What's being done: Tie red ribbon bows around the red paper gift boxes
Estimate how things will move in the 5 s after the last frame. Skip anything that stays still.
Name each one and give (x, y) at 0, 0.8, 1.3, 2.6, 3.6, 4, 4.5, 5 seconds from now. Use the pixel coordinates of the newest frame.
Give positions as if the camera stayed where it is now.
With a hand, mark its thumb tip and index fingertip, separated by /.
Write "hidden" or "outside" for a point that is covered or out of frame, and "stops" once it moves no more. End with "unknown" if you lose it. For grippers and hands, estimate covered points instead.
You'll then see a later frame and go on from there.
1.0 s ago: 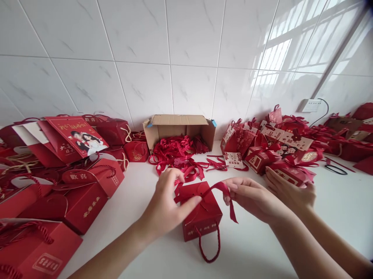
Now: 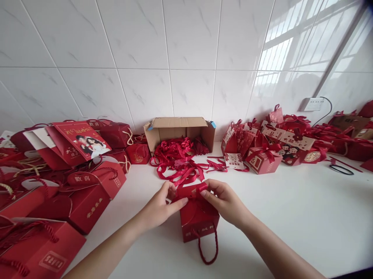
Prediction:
red square gift box with rope handle: (199, 215) (194, 217) (196, 218) (196, 219) (193, 232) stops
red satin bow ribbon: (192, 191) (195, 185) (196, 187) (194, 193) (197, 209) stops
left hand: (186, 197)/(178, 195) (205, 167)/(209, 173) (192, 192)/(191, 195) (192, 196)/(190, 196) (187, 206)/(191, 210) (185, 208)/(189, 211) (180, 204)/(184, 206) (188, 208)/(185, 211)
right hand: (200, 189)/(197, 196) (191, 203)/(195, 212) (197, 190)/(201, 198) (198, 191)/(196, 206) (201, 202)/(200, 185) (201, 197)/(202, 191) (207, 210)/(192, 224) (204, 212)/(192, 225)

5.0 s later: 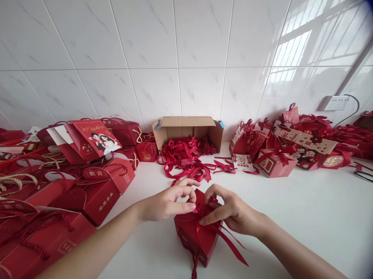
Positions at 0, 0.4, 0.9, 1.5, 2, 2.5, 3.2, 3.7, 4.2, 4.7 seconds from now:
red satin bow ribbon: (202, 211) (202, 212) (201, 212) (207, 211) (210, 213) (210, 210) (209, 208) (210, 209) stops
left hand: (195, 209)/(192, 211) (197, 216)/(189, 217) (184, 207)/(188, 213) (206, 203)/(191, 208) (208, 207)/(189, 211) (208, 212)/(192, 212) (206, 203)/(191, 213) (209, 206)/(206, 210) (208, 209)/(192, 212) (210, 214)/(198, 212)
right hand: (211, 214)/(198, 226) (209, 220)/(200, 229) (209, 221)/(200, 228) (211, 217)/(202, 227) (215, 196)/(216, 198) (217, 195)/(211, 185) (218, 190)/(224, 201) (216, 198)/(215, 198) (215, 185)/(223, 199) (218, 183)/(229, 198)

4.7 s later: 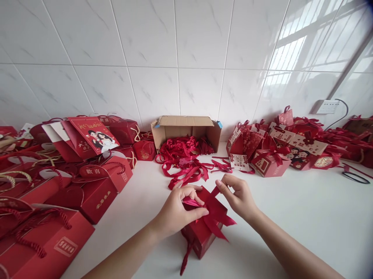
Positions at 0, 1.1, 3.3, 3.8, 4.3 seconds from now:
red satin bow ribbon: (207, 208) (206, 213) (208, 217) (206, 217) (205, 216)
left hand: (208, 211)/(196, 209) (208, 211)/(198, 206) (209, 213)/(187, 208) (209, 212)/(197, 209) (208, 209)/(201, 210)
right hand: (216, 181)/(226, 196) (217, 229)/(227, 249) outside (225, 207)/(226, 203) (209, 196)/(208, 191)

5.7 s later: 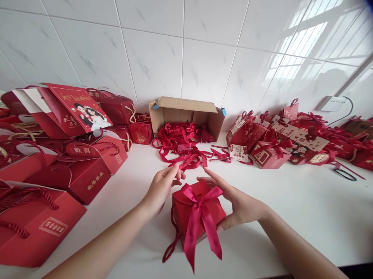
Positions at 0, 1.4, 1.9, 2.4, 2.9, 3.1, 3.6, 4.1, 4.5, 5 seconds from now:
red square gift box with rope handle: (197, 215) hidden hidden (303, 149) stops
red gift box with bride and groom picture: (79, 110) hidden hidden (184, 122) (190, 153) (186, 169) (188, 183) (189, 181) (191, 181) (191, 184)

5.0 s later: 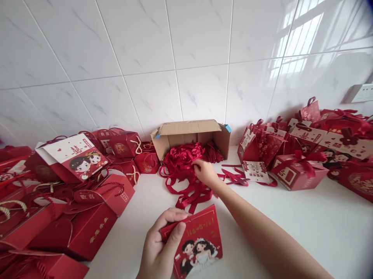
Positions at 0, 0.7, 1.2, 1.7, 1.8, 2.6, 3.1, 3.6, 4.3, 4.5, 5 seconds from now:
red gift box with bride and groom picture: (197, 243) (219, 215) (219, 215) (219, 215) (219, 215) (219, 215) (216, 207) (217, 189) (206, 180) (204, 181) (215, 176)
red ribbon strap with gold stud: (194, 169) (236, 176) (242, 236) (211, 193) (211, 192) (215, 185) (237, 167) outside (215, 169) (213, 169) (209, 170)
left hand: (182, 220)/(184, 222) (213, 172)/(216, 158) (211, 184)/(213, 186) (199, 180)/(209, 183) (199, 178)/(208, 182) (205, 178)/(210, 176) (206, 206)/(207, 180) (212, 178)/(200, 154) (204, 165)/(199, 158) (206, 169)/(205, 160) (220, 179)/(192, 148)
right hand: (197, 165)/(191, 164) (234, 149)/(232, 152) (217, 171)/(217, 178) (220, 191)/(222, 183) (220, 190)/(224, 183) (221, 188)/(225, 187) (242, 166)/(252, 166) outside (218, 166)/(219, 165) (221, 164)/(220, 165) (221, 162)/(239, 160)

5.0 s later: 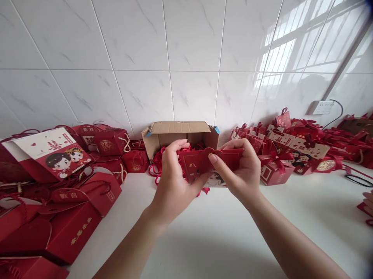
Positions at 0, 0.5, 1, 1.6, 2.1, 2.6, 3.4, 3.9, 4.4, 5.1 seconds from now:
red gift box with bride and groom picture: (207, 167) (218, 162) (202, 178) (213, 177) (211, 174) (210, 176) (214, 174) (215, 174) (212, 174) (207, 183)
red ribbon strap with gold stud: (201, 164) (205, 157) (162, 166) (189, 211) (175, 192) (174, 192) (183, 203) (184, 199) (180, 198) (177, 177)
left hand: (210, 172)/(187, 144) (202, 170)/(199, 171) (160, 159)/(134, 132) (197, 184)/(209, 187) (193, 185)/(207, 177) (190, 183)/(208, 177) (200, 219)/(217, 186) (195, 203)/(214, 185) (203, 196)/(216, 180) (194, 177)/(195, 174)
right hand: (212, 157)/(227, 155) (223, 147)/(241, 151) (204, 190)/(220, 184) (210, 199)/(227, 193) (209, 192)/(225, 192) (211, 191)/(229, 190) (217, 194)/(233, 194) (216, 192)/(238, 194) (214, 191)/(236, 199) (200, 181)/(215, 180)

